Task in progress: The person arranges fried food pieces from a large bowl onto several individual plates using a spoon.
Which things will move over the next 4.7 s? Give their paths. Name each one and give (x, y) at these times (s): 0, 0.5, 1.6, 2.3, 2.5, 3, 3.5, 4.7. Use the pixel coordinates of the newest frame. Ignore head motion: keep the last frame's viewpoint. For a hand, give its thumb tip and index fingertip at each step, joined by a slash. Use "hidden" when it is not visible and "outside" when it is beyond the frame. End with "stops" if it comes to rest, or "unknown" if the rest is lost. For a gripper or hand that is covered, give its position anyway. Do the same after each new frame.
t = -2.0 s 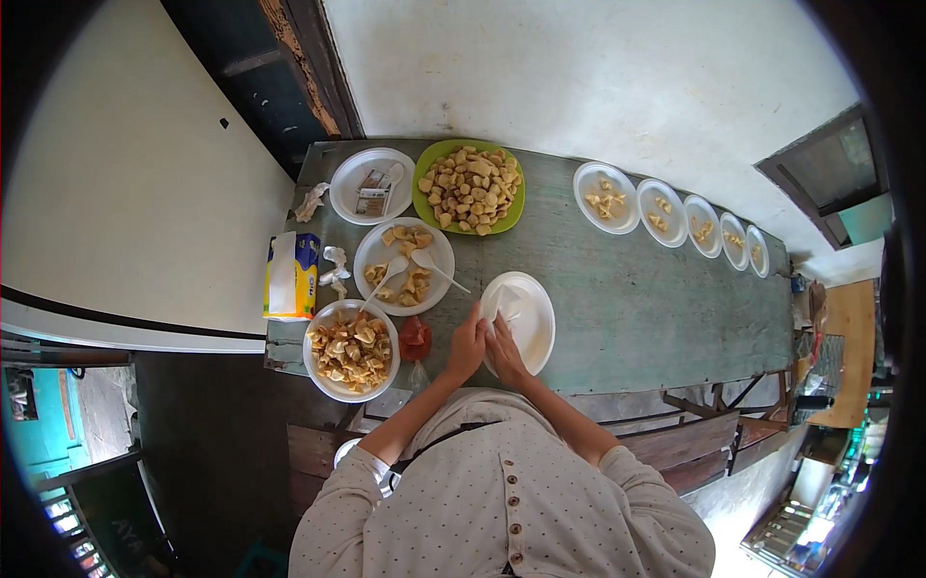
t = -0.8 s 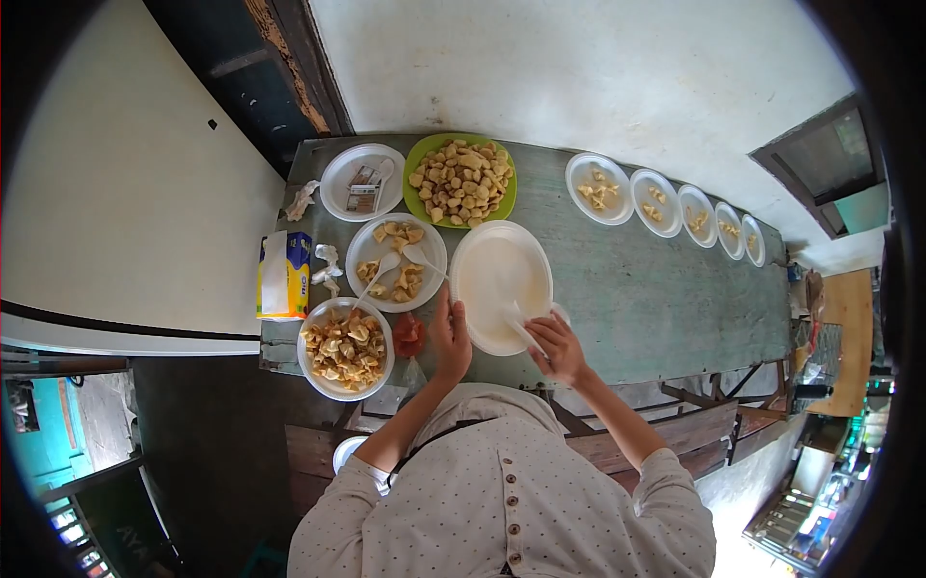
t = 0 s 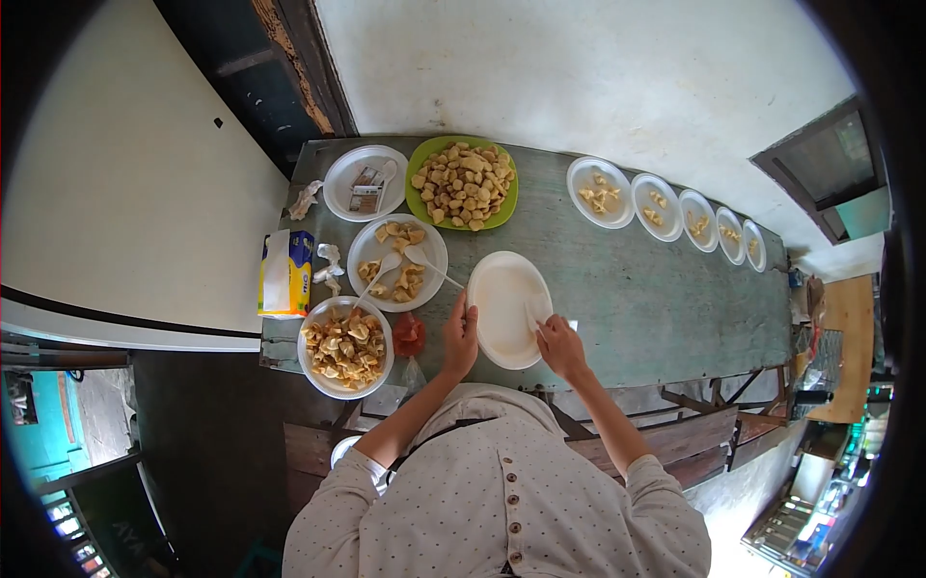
white disposable plate: (509, 309) (511, 326) (516, 322) (501, 325) (501, 325) (508, 330) (513, 330) (516, 334)
stack of white disposable plates: (509, 311) (511, 327) (514, 324) (501, 326) (501, 326) (508, 331) (512, 333) (515, 335)
white paper tissue: (541, 319) (534, 306) (476, 300) (516, 356) (534, 349) (525, 294) (489, 311) (493, 322)
right hand: (540, 334)/(539, 323) (544, 323)/(539, 317) (484, 329)/(479, 321) (521, 375)/(513, 370) (538, 367)/(529, 363) (528, 304)/(524, 298) (485, 331)/(482, 328) (486, 336)/(484, 327)

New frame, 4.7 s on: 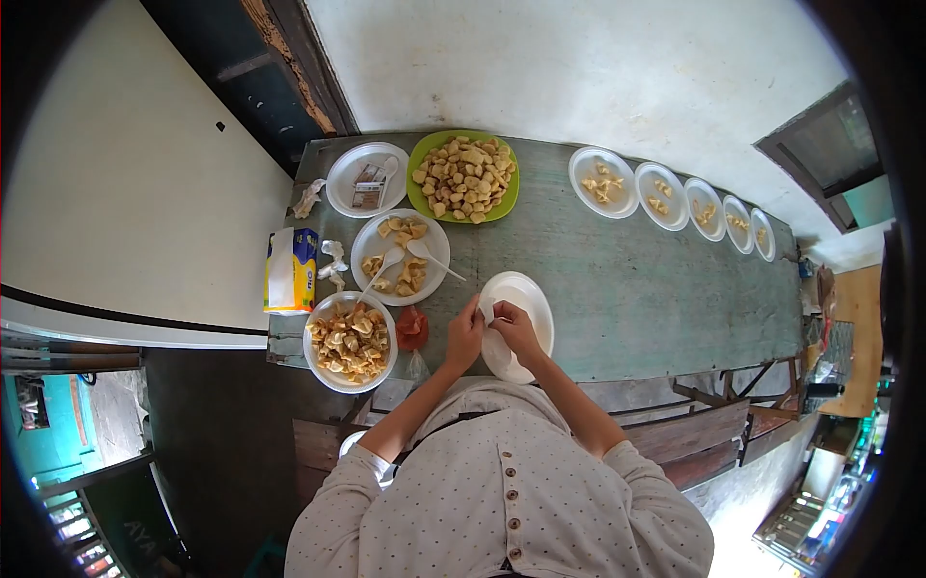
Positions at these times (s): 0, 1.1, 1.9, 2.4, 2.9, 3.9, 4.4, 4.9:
white disposable plate: (518, 325) (516, 319) (565, 300) (563, 284) (526, 312) (496, 294) (496, 299) (504, 292)
stack of white disposable plates: (517, 327) (513, 322) (500, 318) stops
white paper tissue: (495, 314) (492, 312) (593, 273) (606, 246) (553, 265) (487, 300) (479, 293) (498, 308)
left hand: (479, 308)/(476, 295) (477, 310)/(478, 292) (460, 329)/(453, 311) (478, 302)/(470, 281) (472, 300)/(480, 297) (495, 303)/(492, 291) (469, 293)/(485, 284) (454, 293)/(475, 287)
right hand: (488, 327)/(486, 319) (493, 334)/(497, 325) (592, 291)/(597, 284) (607, 269)/(610, 255) (558, 278)/(552, 265) (497, 317)/(492, 300) (498, 311)/(494, 292) (488, 344)/(482, 337)

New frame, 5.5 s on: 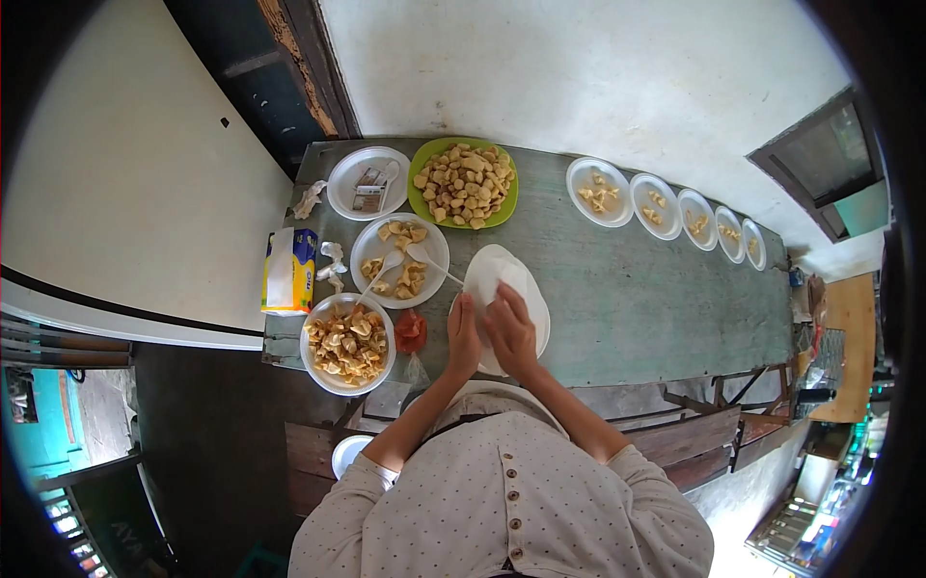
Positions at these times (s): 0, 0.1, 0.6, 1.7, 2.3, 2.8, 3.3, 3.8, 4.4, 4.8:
white disposable plate: (499, 301) (500, 303) (498, 308) (512, 287) (533, 296) (517, 309) (527, 297) (520, 308) (529, 298) (505, 305)
white paper tissue: (499, 282) (469, 289) (528, 259) (498, 294) (573, 240) (533, 265) (502, 271) (543, 249) (580, 250) (467, 294)
left hand: (466, 299)/(483, 291) (467, 303)/(479, 293) (488, 300)/(498, 288) (493, 318)/(496, 294) (498, 318)/(506, 300) (506, 310)/(514, 302) (494, 313)/(495, 288) (498, 320)/(505, 301) (482, 310)/(487, 296) (459, 310)/(477, 292)
right hand: (491, 317)/(492, 297) (480, 330)/(480, 303) (518, 304)/(513, 274) (479, 346)/(494, 296) (594, 253)/(566, 249) (536, 272)/(533, 268) (505, 304)/(498, 287) (550, 271)/(548, 261) (588, 262)/(577, 248) (471, 335)/(476, 287)

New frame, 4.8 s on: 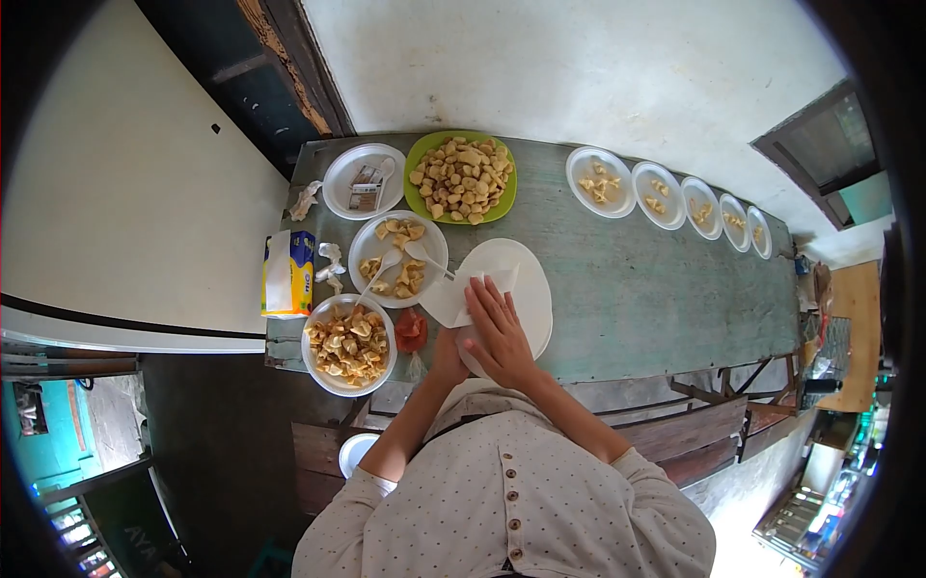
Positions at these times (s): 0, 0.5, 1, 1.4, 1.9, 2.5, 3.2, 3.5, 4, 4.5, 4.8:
white disposable plate: (503, 305) (503, 303) (520, 317) (518, 297) (517, 305) (523, 298) (510, 297) (510, 293) (503, 278) (509, 301) (502, 292)
white paper tissue: (463, 296) (555, 248) (556, 244) (515, 279) (548, 248) (573, 241) (564, 242) (505, 257) (511, 261) (555, 252) (561, 255)
left hand: (457, 312)/(475, 292) (459, 312)/(476, 293) (499, 326)/(502, 309) (499, 316)/(502, 297) (505, 329)/(505, 303) (503, 336)/(504, 308) (497, 339)/(488, 307) (490, 342)/(480, 301) (489, 334)/(479, 294) (496, 353)/(492, 322) (490, 346)/(486, 315)
right hand: (468, 339)/(472, 289) (557, 268)/(556, 250) (567, 253)/(558, 260) (527, 292)/(522, 281) (543, 273)/(536, 269) (572, 259)/(561, 259) (564, 257)/(562, 248) (493, 297)/(486, 263) (489, 321)/(502, 260) (537, 281)/(547, 249) (555, 280)/(563, 258)

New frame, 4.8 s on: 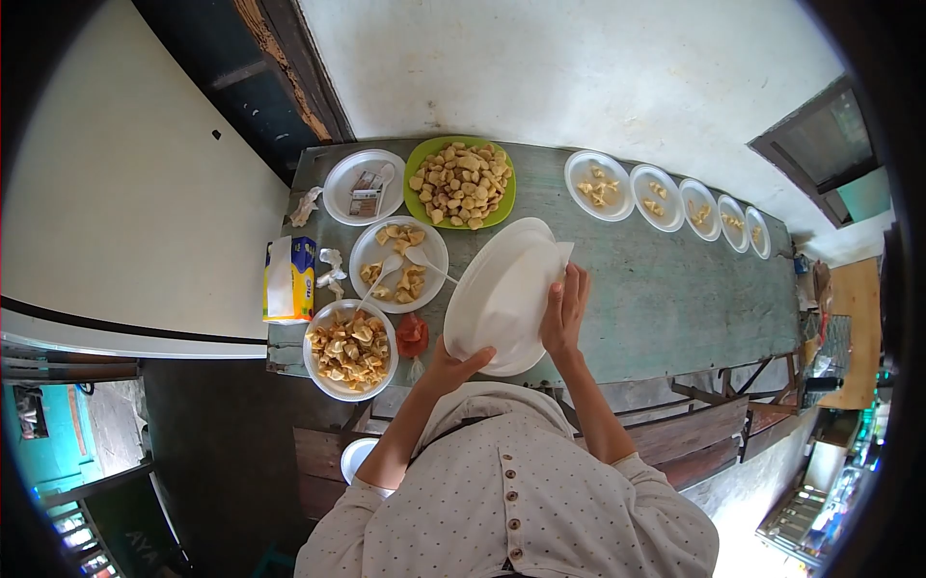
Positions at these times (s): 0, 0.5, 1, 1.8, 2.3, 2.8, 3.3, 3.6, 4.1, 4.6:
white disposable plate: (502, 296) (495, 263) (478, 275) (492, 295) (489, 290) (493, 297) (516, 302) (503, 302) (500, 299) (498, 288)
white paper tissue: (560, 259) (517, 349) (554, 310) (573, 312) (569, 283) (541, 269) (498, 288) (469, 298) (478, 318) (473, 323)
left hand: (491, 350)/(486, 319) (488, 316)/(485, 303) (466, 336)/(470, 315) (474, 358)/(494, 337) (438, 319)/(432, 297) (457, 320)/(456, 303) (478, 326)/(474, 303) (449, 322)/(460, 308) (444, 318)/(451, 305) (440, 308)/(452, 297)
right hand: (554, 283)/(562, 262) (530, 319)/(523, 327) (557, 299)/(557, 302) (571, 279)/(556, 283) (556, 281)/(557, 271) (545, 282)/(543, 254) (497, 293)/(499, 269) (481, 303)/(477, 277) (487, 335)/(473, 322) (483, 335)/(471, 322)

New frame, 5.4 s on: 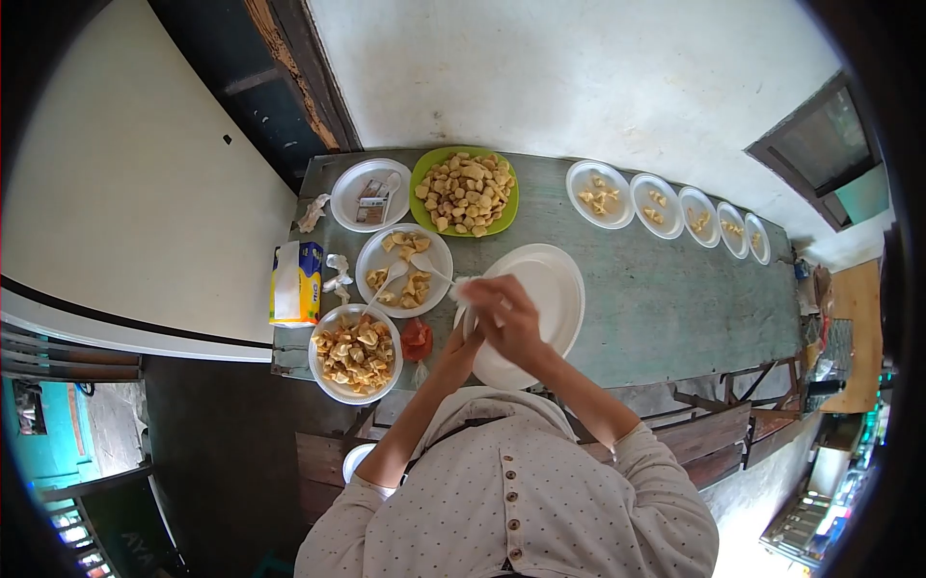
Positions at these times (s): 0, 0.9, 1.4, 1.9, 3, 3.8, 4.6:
white disposable plate: (524, 315) (521, 326) (509, 310) (484, 286) (411, 274) (436, 328) (496, 350)
stack of white disposable plates: (503, 329) (503, 329) (503, 329) (503, 329) (503, 329) (538, 281) (532, 266)
white paper tissue: (464, 292) (475, 286) (553, 277) (472, 328) (520, 324) (540, 286) (540, 286)
left hand: (481, 320)/(482, 302) (481, 331)/(482, 312) (470, 316)/(473, 305) (424, 302)/(433, 289) (356, 299)/(354, 296) (383, 328)/(375, 322) (436, 366)/(414, 342)
right hand: (490, 295)/(480, 281) (497, 295)/(487, 278) (551, 274)/(551, 257) (482, 351)/(472, 344) (522, 335)/(516, 324) (571, 301)/(575, 303) (536, 344)/(541, 330)

